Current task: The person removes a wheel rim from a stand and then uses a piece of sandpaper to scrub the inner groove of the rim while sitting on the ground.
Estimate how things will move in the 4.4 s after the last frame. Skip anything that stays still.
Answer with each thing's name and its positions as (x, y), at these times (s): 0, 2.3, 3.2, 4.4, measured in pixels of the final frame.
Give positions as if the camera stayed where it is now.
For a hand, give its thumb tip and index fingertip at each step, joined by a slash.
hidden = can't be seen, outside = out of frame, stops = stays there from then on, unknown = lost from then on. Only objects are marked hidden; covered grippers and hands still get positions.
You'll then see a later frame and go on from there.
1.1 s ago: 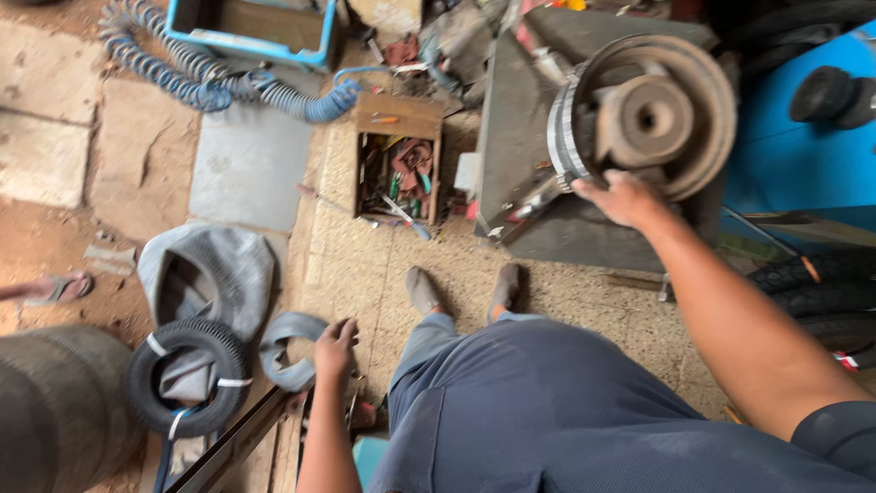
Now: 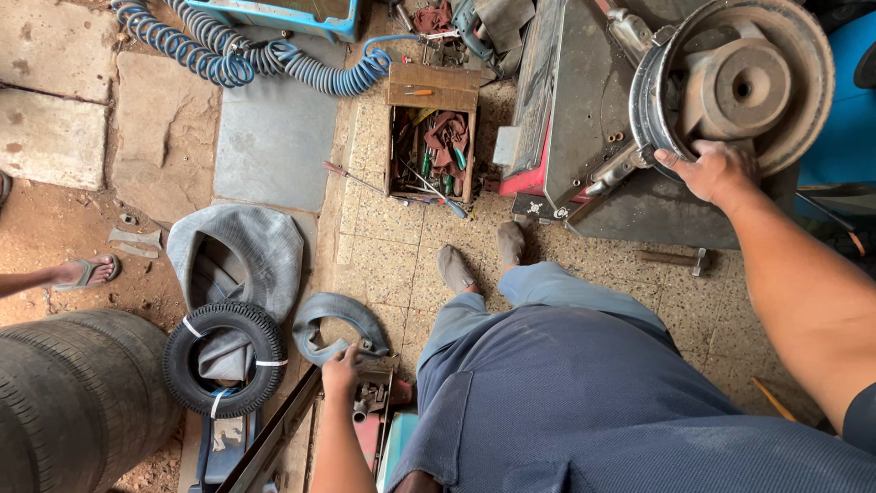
metal wheel rim: (732, 90) (639, 28) (279, 277) (369, 250)
left hand: (356, 343)/(360, 347) (349, 351)/(344, 343) (281, 274)/(300, 261) (369, 256)/(373, 253)
right hand: (657, 156)/(698, 145) outside (305, 266)/(298, 252) (381, 148)/(380, 144)

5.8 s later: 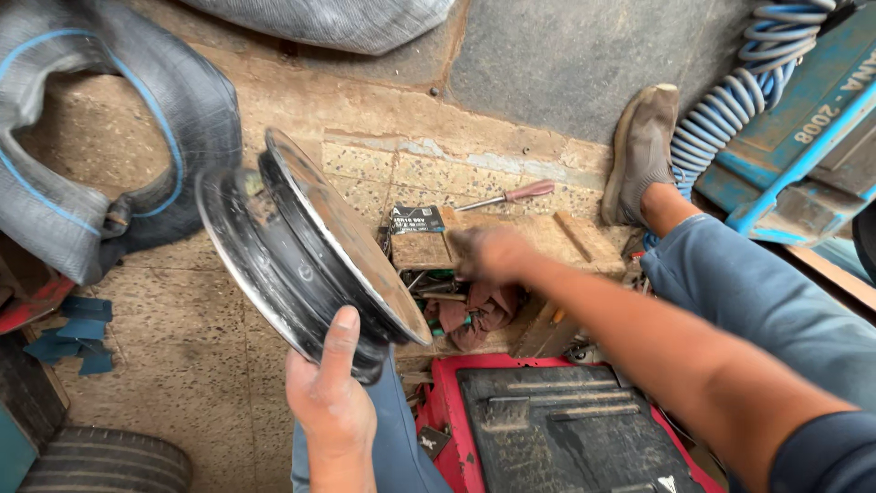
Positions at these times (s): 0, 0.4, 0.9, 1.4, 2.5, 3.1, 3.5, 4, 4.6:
metal wheel rim: (309, 255) (323, 249) (336, 249) (301, 249) (306, 264) (305, 267) (296, 264) (313, 269) (218, 341)
long screwdriver with reddish handle: (508, 196) (519, 189) (490, 148) (596, 76) hidden hidden hidden hidden hidden
small orange-handled tool: (558, 315) (558, 315) (558, 315) (558, 315) (558, 315) (590, 287) (578, 282) (577, 290) (704, 336)
left hand: (343, 315)/(342, 291) (352, 309)/(354, 294) (356, 309)/(356, 292) (329, 304)/(332, 280) (328, 312)/(330, 276) (330, 313)/(329, 281) (331, 318)/(335, 288) (341, 321)/(342, 290) (236, 396)/(261, 329)
right hand: (467, 260)/(464, 229) (558, 196)/(547, 156) (515, 133)/(516, 130) (594, 142)/(592, 136) (483, 258)/(471, 245) (584, 281)/(608, 277) (590, 266)/(602, 265) (597, 268)/(595, 275) (688, 302)/(693, 284)

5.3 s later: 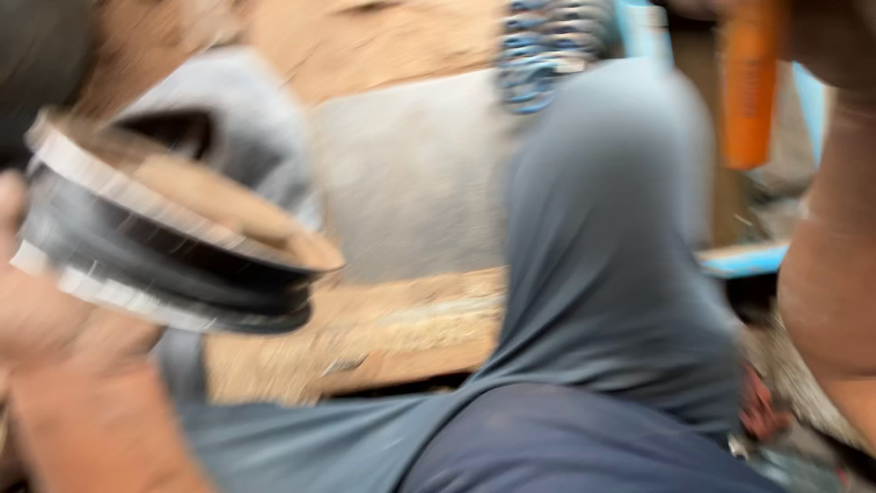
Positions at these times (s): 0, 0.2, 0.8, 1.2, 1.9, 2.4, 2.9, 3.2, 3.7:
metal wheel rim: (178, 226) (193, 210) (290, 144) (290, 125) (274, 187) (322, 178) (317, 181) (321, 178) (341, 165)
small orange-handled tool: (750, 79) outside hidden hidden (582, 168) (582, 168) hidden hidden hidden
blue coiled air hose: (550, 62) (550, 62) (550, 62) (550, 62) (550, 62) outside outside outside outside
left hand: outside/(130, 123) (72, 91)/(177, 88) (293, 129)/(321, 127) (308, 146)/(322, 152) (243, 103)/(267, 129) (267, 96)/(289, 115) (251, 109)/(276, 119) (251, 108)/(268, 130) (246, 107)/(284, 132)
right hand: (660, 163)/(660, 149) (802, 119)/(796, 111) (550, 133)/(553, 133) (559, 158)/(564, 157) (672, 286)/(673, 277) (664, 353)/(657, 317) (672, 352)/(664, 313) (669, 348)/(670, 318) (781, 244)/(816, 199)

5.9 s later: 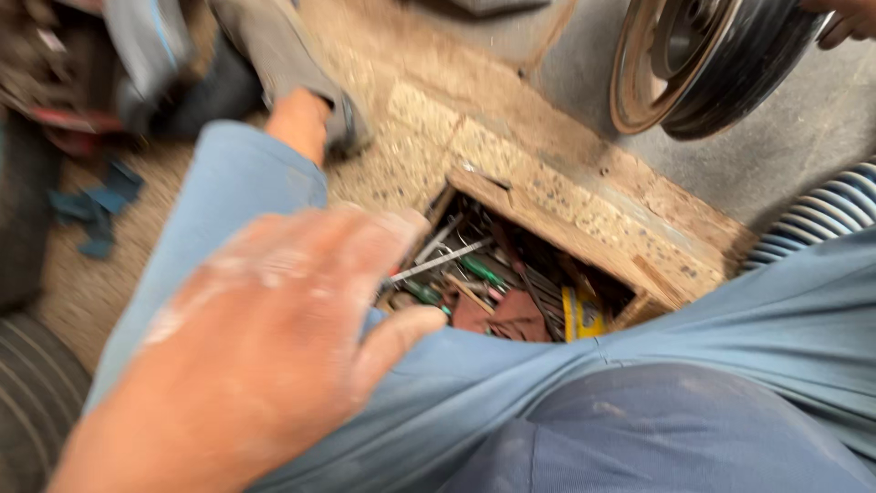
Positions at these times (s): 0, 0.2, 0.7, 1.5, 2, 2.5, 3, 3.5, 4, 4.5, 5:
metal wheel rim: (714, 58) (728, 50) (703, 62) (770, 140) (740, 67) (736, 158) (743, 146) (665, 133) stops
left hand: (426, 318)/(390, 227) (404, 297)/(363, 202) (419, 321)/(377, 209) (714, 181)/(681, 108) (690, 115)/(666, 89) (715, 150)/(703, 116) (670, 148)/(644, 112) (426, 388)/(381, 292) (373, 331)/(305, 230) (398, 322)/(324, 219) (397, 319)/(324, 210)
right hand: (781, 15)/(776, 5) (794, 34)/(790, 22) (776, 107)/(750, 78) outside outside (735, 342)/(696, 298) (596, 338)/(596, 335) (581, 327)/(588, 330) (558, 300)/(551, 292) (546, 275)/(521, 266) (559, 309)/(540, 294)

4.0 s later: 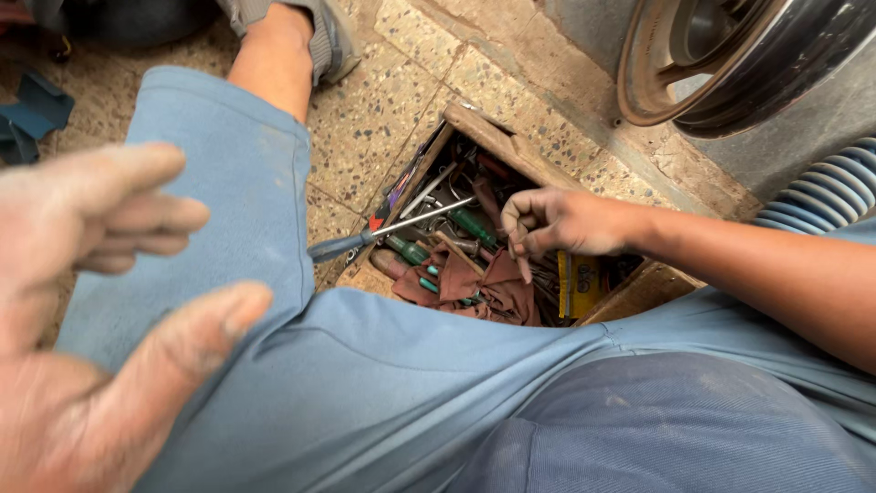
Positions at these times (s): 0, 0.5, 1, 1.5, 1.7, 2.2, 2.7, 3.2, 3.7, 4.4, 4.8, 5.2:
small piece of brown sandpaper: hidden hidden hidden hidden hidden hidden (541, 257) outside outside outside outside outside
left hand: (273, 302)/(157, 146) (303, 297)/(177, 130) (301, 293)/(175, 114) (290, 297)/(155, 100) (299, 303)/(161, 108) (246, 289)/(115, 125) (512, 348)/(464, 210) outside outside outside outside outside
right hand: (522, 255)/(515, 245) (511, 225)/(485, 211) (520, 262)/(502, 243) (468, 295)/(441, 267) (515, 235)/(509, 217) (503, 213)/(500, 207) (559, 284)/(541, 270) outside outside outside outside outside

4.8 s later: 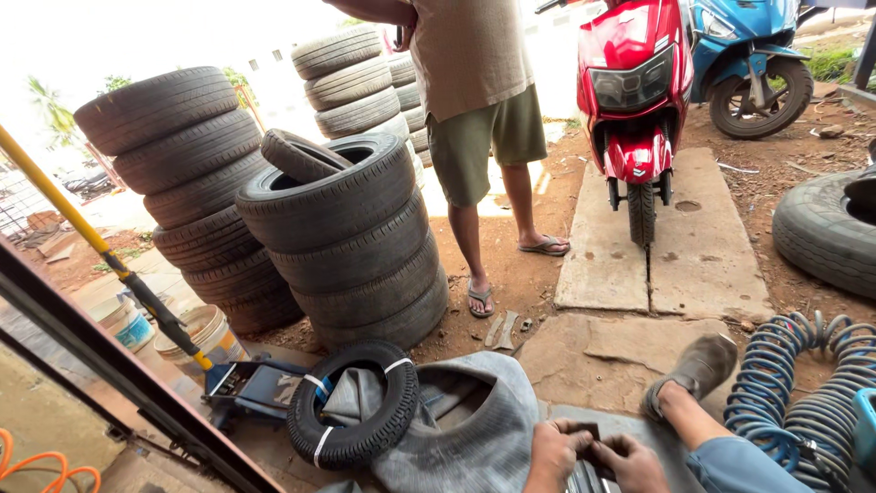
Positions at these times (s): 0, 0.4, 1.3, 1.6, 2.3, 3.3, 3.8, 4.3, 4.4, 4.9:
metal wheel rim: (589, 479) (589, 479) (589, 479) (589, 479) (575, 463) (577, 470) (558, 412) stops
small piece of brown sandpaper: (586, 433) (597, 441) (610, 449) (600, 441) (592, 451) hidden hidden hidden hidden hidden
left hand: (593, 433)/(592, 428) (601, 441)/(596, 437) (542, 416)/(549, 422) (530, 425)/(540, 444) (547, 427)/(569, 454) (546, 437)/(577, 455) (538, 425)/(563, 435) stops
right hand: (591, 440)/(591, 443) (600, 454)/(601, 449) (603, 459)/(603, 457) (593, 450)/(596, 449) (586, 461)/(590, 457) (561, 453)/(566, 455) (570, 470)/(566, 464) (566, 466)/(565, 462) (567, 466)/(564, 460) (560, 440)/(560, 435)

